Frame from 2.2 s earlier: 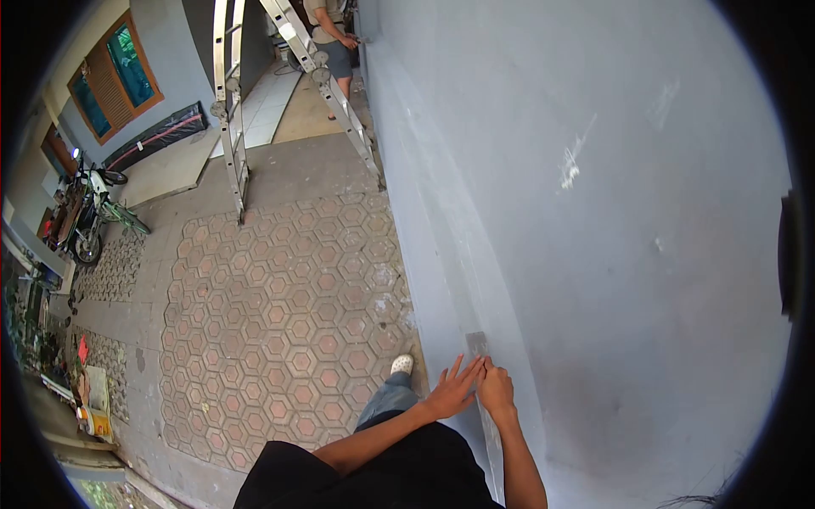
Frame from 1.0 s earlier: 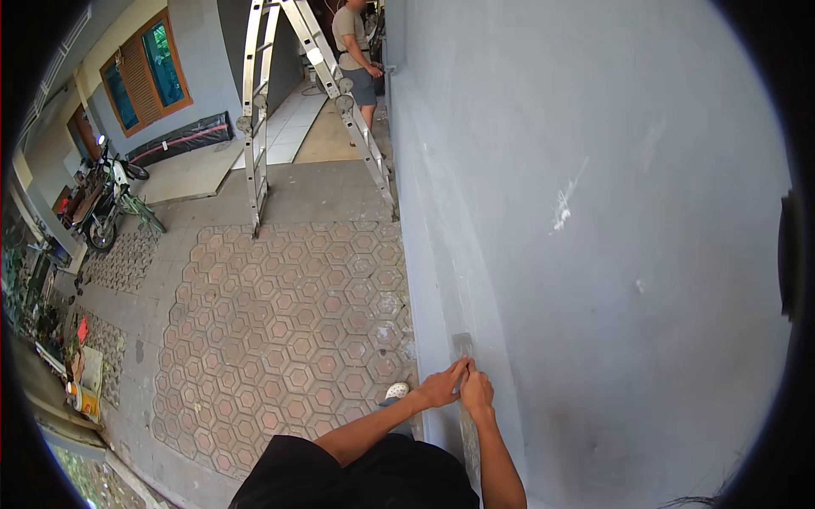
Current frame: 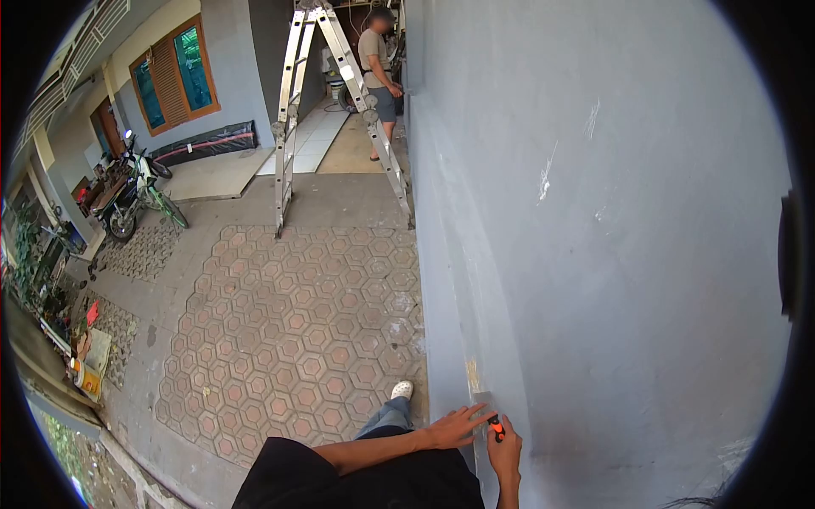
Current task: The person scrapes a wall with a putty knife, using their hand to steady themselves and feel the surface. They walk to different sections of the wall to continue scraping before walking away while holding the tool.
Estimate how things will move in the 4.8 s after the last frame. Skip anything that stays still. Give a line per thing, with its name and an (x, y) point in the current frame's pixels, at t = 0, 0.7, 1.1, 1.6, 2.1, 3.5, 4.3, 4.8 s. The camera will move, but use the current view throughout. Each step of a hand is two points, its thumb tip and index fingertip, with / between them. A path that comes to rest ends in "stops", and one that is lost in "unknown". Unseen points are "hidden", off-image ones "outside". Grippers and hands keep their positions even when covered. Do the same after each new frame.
putty knife with orange and black handle: (492, 417) (483, 355) (467, 290) (461, 276) (473, 360) (462, 303) (489, 435) (492, 436)
left hand: (472, 438)/(495, 409) (481, 367)/(511, 343) (464, 304)/(490, 277) (455, 287)/(474, 260) (471, 383)/(490, 343) (465, 288)/(437, 274) (494, 409)/(453, 386) (499, 411)/(458, 403)
right hand: (493, 430)/(507, 415) (479, 360)/(486, 364) (469, 283)/(468, 290) (464, 264)/(458, 274) (478, 355)/(473, 370) (468, 291)/(460, 305) (498, 435)/(485, 442) (502, 435)/(486, 445)

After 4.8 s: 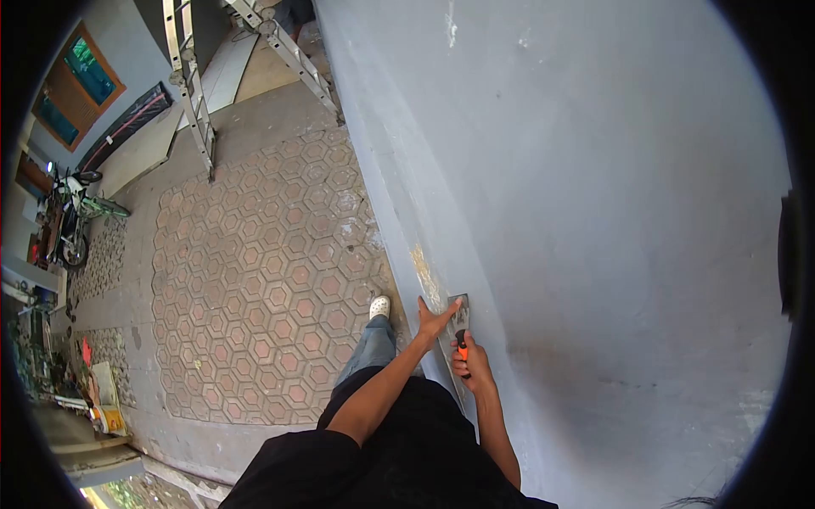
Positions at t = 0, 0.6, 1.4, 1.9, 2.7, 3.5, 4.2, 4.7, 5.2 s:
putty knife with orange and black handle: (460, 333) (421, 221) (412, 204) (479, 361) (434, 225) (425, 237) (421, 440) (436, 339) (428, 341)
left hand: (461, 302)/(417, 299) (422, 196)/(377, 198) (413, 178)/(370, 168) (484, 342)/(494, 319) (416, 250)/(422, 223) (309, 261)/(312, 250) (293, 250)/(302, 245) (263, 243)/(269, 245) (360, 169)/(367, 170)
right hand: (468, 332)/(453, 346) (426, 214)/(416, 230) (417, 202)/(407, 218) (487, 359)/(472, 377) (433, 222)/(433, 242) (423, 243)/(424, 247) (411, 436)/(411, 440) (444, 331)/(452, 345) (435, 341)/(425, 344)

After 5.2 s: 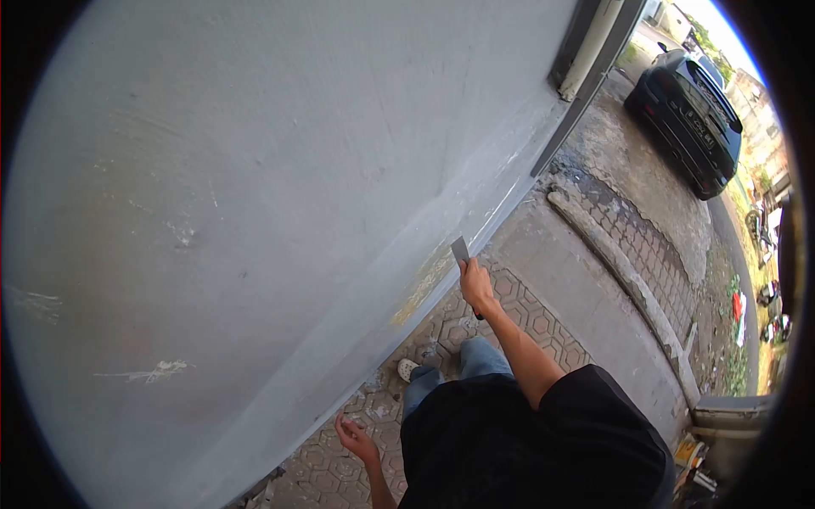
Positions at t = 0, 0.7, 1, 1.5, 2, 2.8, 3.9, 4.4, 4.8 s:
putty knife with orange and black handle: (466, 267) (485, 267) (487, 250) (473, 244) (471, 246) (464, 272) (545, 152) (539, 147) (529, 141)
left hand: (348, 420)/(343, 413) (405, 331)/(392, 322) (405, 331)/(390, 327) (404, 328)/(390, 326) (403, 329)/(390, 328) (402, 328)/(388, 329) (401, 335)/(385, 331) (405, 334)/(390, 329) (504, 280)/(501, 284)
right hand: (464, 262)/(469, 269) (480, 261)/(487, 270) (484, 236)/(485, 248) (473, 231)/(473, 243) (469, 236)/(472, 248) (460, 268)/(467, 274) (536, 155)/(541, 151) (532, 154)/(536, 147) (526, 149)/(524, 142)

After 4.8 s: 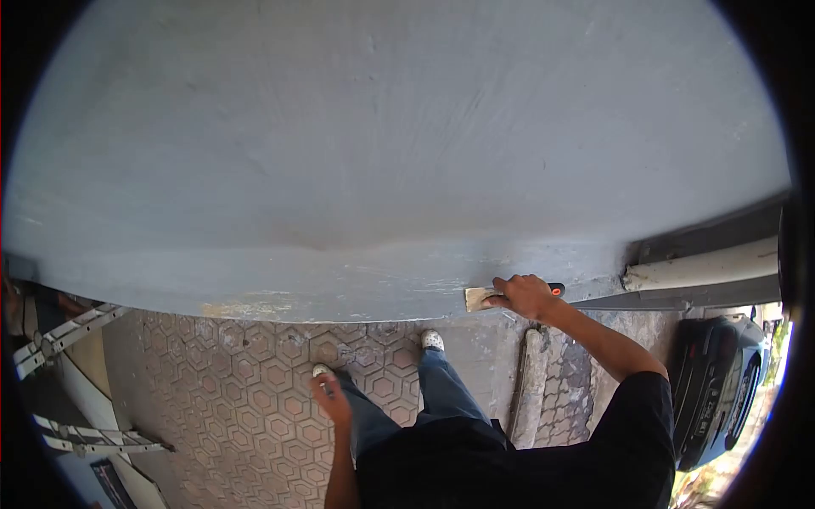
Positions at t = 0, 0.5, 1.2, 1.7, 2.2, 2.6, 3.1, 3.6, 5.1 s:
putty knife with orange and black handle: (507, 295) (505, 302) (516, 307) (518, 311) (503, 314) (451, 320) (351, 322) (346, 316) (493, 313)
left hand: (329, 378)/(326, 376) (446, 332)/(426, 328) (484, 309)/(449, 323) (484, 305)/(452, 319) (471, 309)/(449, 319) (415, 311)/(402, 321) (317, 311)/(303, 334) (312, 309)/(291, 334) (457, 309)/(433, 326)
right hand: (487, 301)/(503, 289) (485, 309)/(503, 300) (518, 311)/(501, 295) (518, 306)/(531, 322) (500, 310)/(518, 323) (451, 313)/(472, 327) (343, 318)/(366, 332) (340, 308)/(360, 326) (494, 301)/(508, 324)

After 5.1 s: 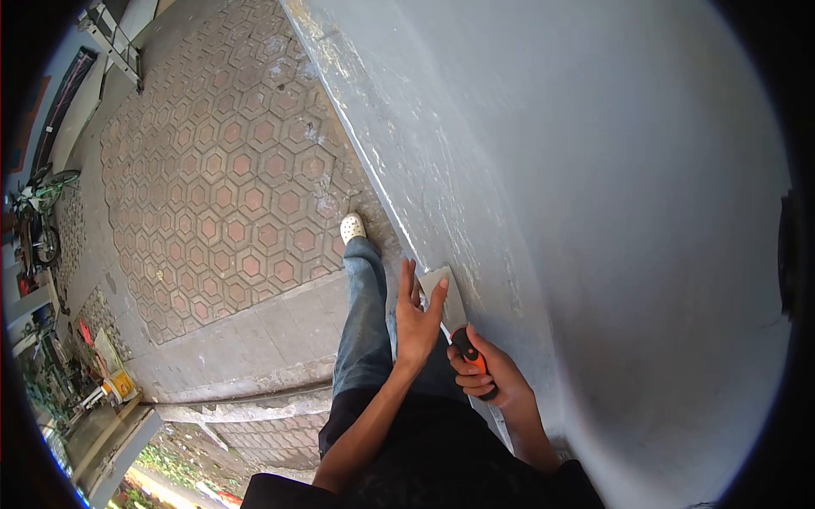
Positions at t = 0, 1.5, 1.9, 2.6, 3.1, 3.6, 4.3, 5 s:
putty knife with orange and black handle: (458, 331) (381, 163) (452, 349) (455, 342) (450, 336) (430, 285) (314, 55) (492, 339)
left hand: (443, 283)/(405, 262) (363, 120)/(328, 119) (443, 298)/(406, 264) (446, 296)/(425, 277) (440, 288)/(406, 267) (416, 231)/(375, 218) (308, 28)/(283, 44) (391, 280)/(374, 257)
right hand: (476, 326)/(455, 358) (392, 142)/(371, 183) (466, 349)/(433, 364) (471, 340)/(452, 369) (468, 329)/(450, 365) (446, 271)/(429, 313) (321, 33)/(304, 59) (493, 351)/(485, 354)

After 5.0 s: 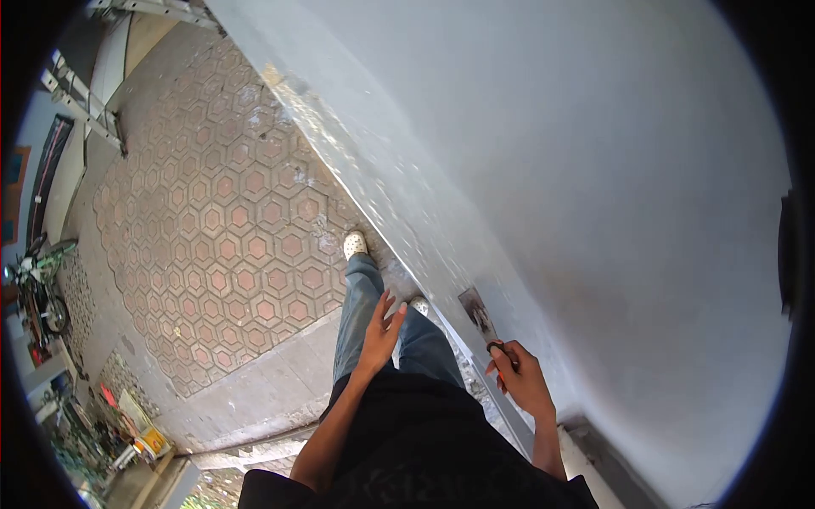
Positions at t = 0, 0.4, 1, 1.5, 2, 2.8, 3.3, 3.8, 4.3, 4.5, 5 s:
putty knife with orange and black handle: (493, 342) (541, 412) (495, 432) (415, 500) (412, 481) (361, 420) (306, 418) (222, 393) (195, 281) (189, 203) (173, 156)
left hand: (403, 310)/(385, 291) (400, 339)/(390, 318) (292, 354)/(290, 341) (280, 356)/(278, 344) (295, 370)/(296, 358) (336, 222)/(336, 224) (298, 259)/(301, 256) (200, 212)/(213, 214) (178, 48)/(190, 43) outside unknown
right hand: (494, 352)/(490, 355) (537, 427)/(538, 420) (488, 441)/(484, 441) (412, 500)/(403, 496) (405, 483)/(396, 480) (356, 420)/(345, 416) (298, 417)/(289, 410) (216, 391)/(214, 383) (185, 275)/(187, 271) (181, 202)/(181, 198) (170, 150)/(171, 147)

